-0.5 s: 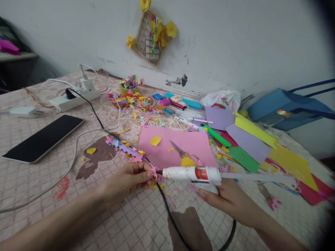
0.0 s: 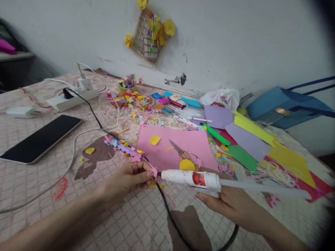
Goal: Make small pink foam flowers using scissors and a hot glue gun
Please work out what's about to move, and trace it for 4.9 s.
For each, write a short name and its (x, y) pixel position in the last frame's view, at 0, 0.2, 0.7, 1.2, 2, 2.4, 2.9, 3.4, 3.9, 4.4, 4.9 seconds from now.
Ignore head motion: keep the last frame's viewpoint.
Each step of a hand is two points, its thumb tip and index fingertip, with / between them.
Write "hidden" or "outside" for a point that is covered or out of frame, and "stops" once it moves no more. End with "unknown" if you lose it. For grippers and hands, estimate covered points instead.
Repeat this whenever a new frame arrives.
white hot glue gun: (195, 180) (192, 181) (193, 182) (205, 182) (211, 142) (213, 145) stops
left hand: (156, 173)/(153, 178) (156, 174)/(154, 179) (157, 175)/(154, 179) (156, 171)/(153, 176) (157, 173)/(154, 178) (158, 174)/(153, 179) (157, 177)/(155, 184) (157, 177)/(154, 185) (156, 176)/(154, 185) (157, 177)/(153, 185) (156, 177)/(152, 183)
right hand: (197, 193)/(196, 194) (195, 192)/(195, 193) (197, 193)/(197, 195) (202, 197)/(202, 198) (210, 155)/(211, 149) (190, 173)/(188, 176) (155, 175)/(160, 181) (154, 177)/(160, 182) (156, 172)/(159, 179) (155, 173)/(160, 180) (155, 175)/(159, 180)

